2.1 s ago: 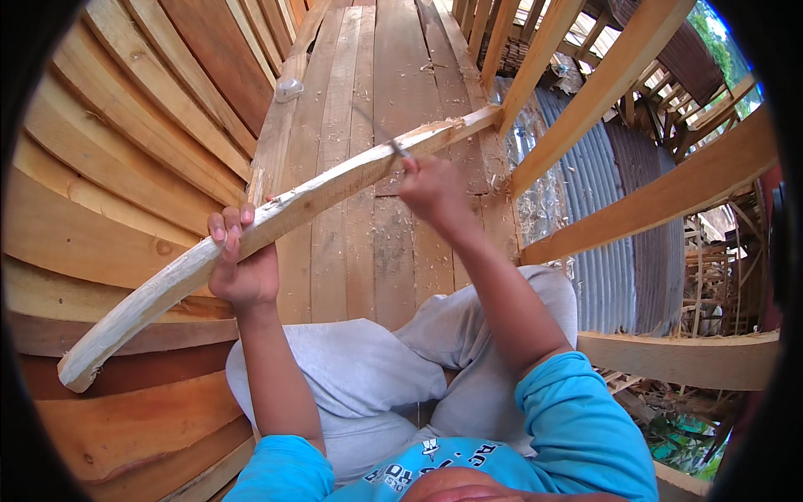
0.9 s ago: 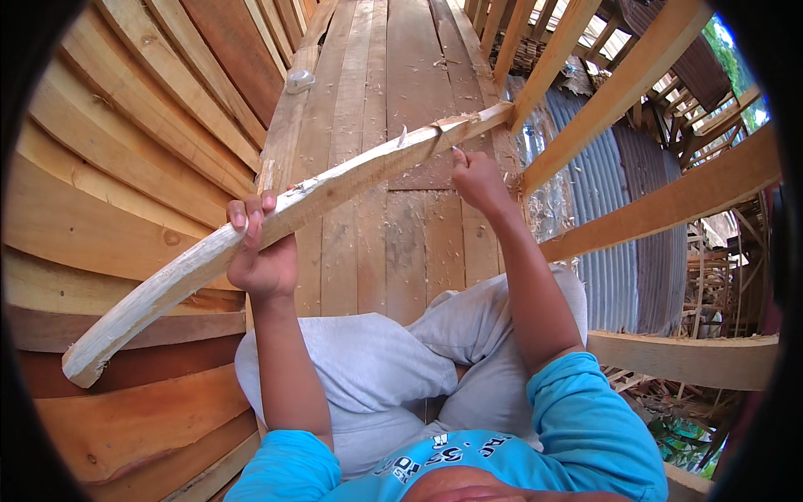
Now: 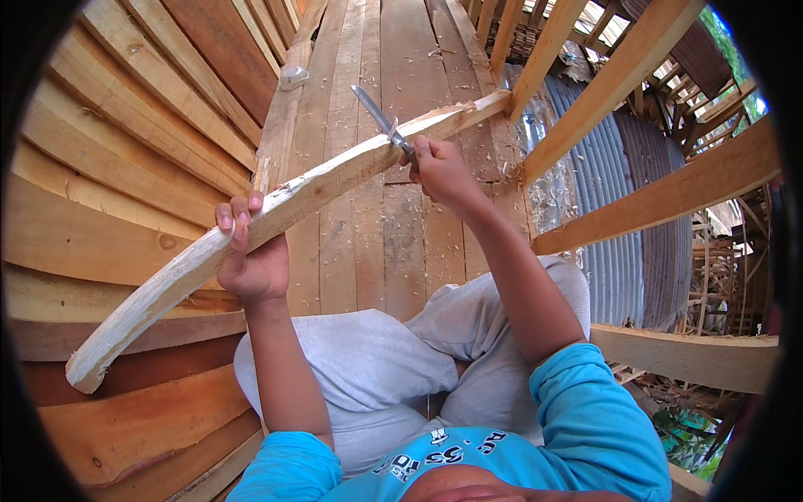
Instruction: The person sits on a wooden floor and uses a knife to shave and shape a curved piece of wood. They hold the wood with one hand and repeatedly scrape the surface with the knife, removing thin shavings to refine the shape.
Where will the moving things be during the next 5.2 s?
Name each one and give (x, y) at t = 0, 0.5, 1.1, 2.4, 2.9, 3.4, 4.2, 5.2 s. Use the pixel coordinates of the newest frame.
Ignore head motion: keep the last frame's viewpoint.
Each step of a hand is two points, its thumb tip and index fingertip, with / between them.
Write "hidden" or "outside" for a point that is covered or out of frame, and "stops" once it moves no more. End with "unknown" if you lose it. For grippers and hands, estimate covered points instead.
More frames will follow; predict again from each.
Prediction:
long pale wooden stick: (294, 201) (303, 197) (308, 192) (278, 212) (283, 206) (284, 209) (266, 210) (264, 220)
metal knife: (389, 129) (393, 125) (555, 93) (362, 156) (397, 137) (369, 146) (394, 133) (466, 107)
left hand: (241, 226)/(227, 226) (242, 222)/(225, 226) (243, 220)/(228, 222) (249, 230)/(233, 226) (249, 227)/(230, 223) (250, 225)/(233, 222) (275, 206)/(251, 199) (281, 217)/(250, 209)
right hand: (416, 139)/(407, 168) (399, 131)/(425, 168) (559, 110)/(570, 119) (400, 148)/(409, 175) (425, 140)/(425, 163) (407, 143)/(413, 169) (415, 137)/(422, 151) (492, 137)/(492, 142)

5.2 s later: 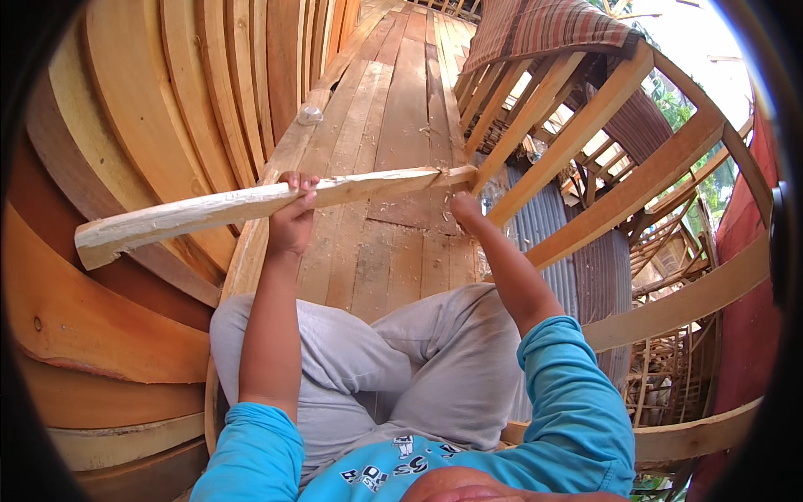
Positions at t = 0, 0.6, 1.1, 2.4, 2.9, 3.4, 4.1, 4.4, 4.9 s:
long pale wooden stick: (301, 197) (331, 185) (350, 167) (324, 189) (327, 189) (326, 187) (323, 179) stops
metal knife: (442, 174) (391, 176) (402, 167) (396, 177) (425, 175) (387, 178) (390, 178) (390, 179) (362, 174)
left hand: (314, 200)/(294, 185) (318, 195)/(301, 181) (325, 177)/(311, 158) (290, 198)/(280, 192) (291, 198)/(281, 191) (303, 193)/(292, 184) (274, 176)/(275, 169) (274, 177)/(275, 170) (279, 183)/(275, 173)
right hand: (457, 200)/(456, 205) (420, 181)/(421, 198) (434, 173)/(433, 195) (417, 176)/(414, 197) (439, 178)/(435, 194) (413, 182)/(411, 203) (419, 180)/(423, 210) (419, 180)/(424, 210) (385, 191)/(392, 212)

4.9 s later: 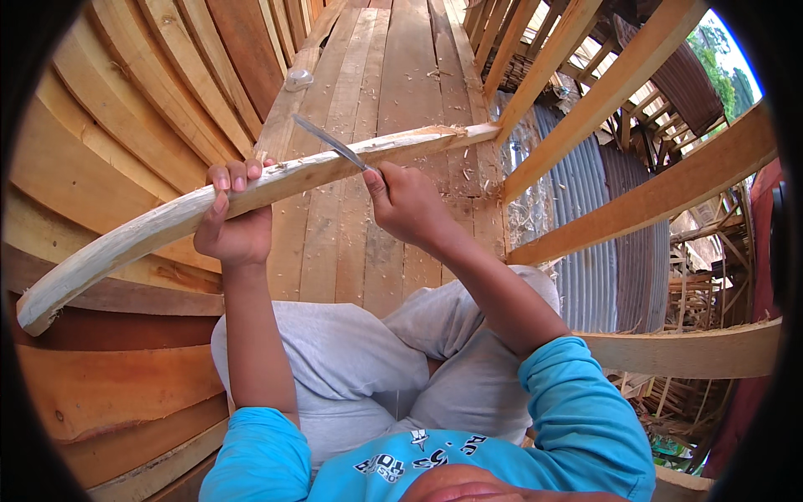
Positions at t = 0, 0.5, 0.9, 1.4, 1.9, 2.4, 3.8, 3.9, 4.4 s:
long pale wooden stick: (279, 182) (282, 181) (284, 180) (276, 183) (270, 185) (274, 181) (294, 176) (292, 174) (288, 184)
metal knife: (343, 149) (434, 123) (369, 136) (434, 120) (419, 133) (414, 137) (463, 133) (459, 131) (427, 133)
left hand: (221, 204)/(219, 189) (233, 206)/(227, 194) (236, 197)/(229, 186) (233, 204)/(226, 191) (212, 204)/(211, 192) (223, 203)/(224, 195) (229, 203)/(229, 193) (230, 202)/(229, 191) (225, 221)/(227, 208)
right hand: (374, 168)/(389, 189) (433, 139)/(436, 161) (390, 157)/(400, 175) (441, 130)/(451, 152) (426, 149)/(438, 158) (434, 133)/(436, 157) (480, 145)/(474, 162) (477, 143)/(471, 158) (446, 141)/(446, 161)

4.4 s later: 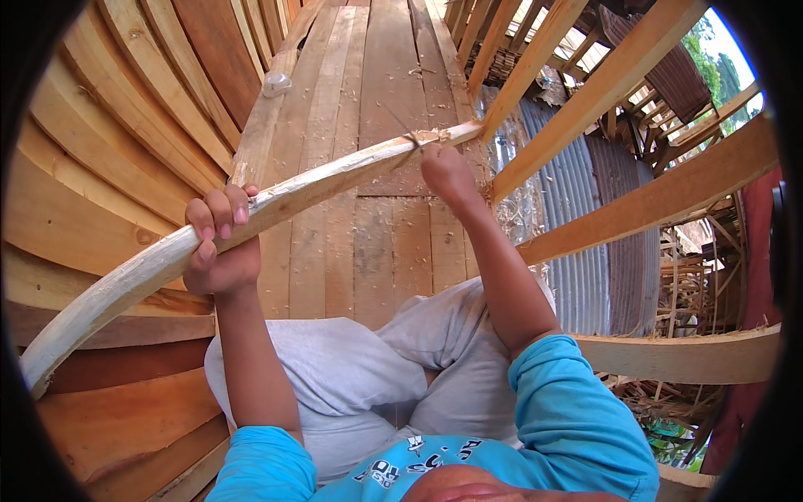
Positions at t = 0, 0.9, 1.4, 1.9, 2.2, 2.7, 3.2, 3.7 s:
long pale wooden stick: (266, 208) (273, 206) (265, 208) (262, 207) (243, 214) (104, 208) hidden hidden
metal knife: (412, 137) (448, 137) (441, 135) (440, 134) (438, 129) (441, 130) (453, 120) (448, 128)
left hand: (204, 255)/(205, 238) (213, 248)/(213, 234) (210, 245)/(210, 231) (212, 243)/(207, 227) (220, 226)/(209, 195) (220, 373)/(216, 349) (264, 486)/(267, 475) (304, 497)/(291, 473)
right hand: (432, 145)/(433, 165) (464, 148)/(460, 161) (458, 147)/(455, 163) (455, 148)/(452, 164) (456, 141)/(456, 154) (450, 142)/(451, 163) (457, 146)/(460, 155) (456, 153)/(459, 168)

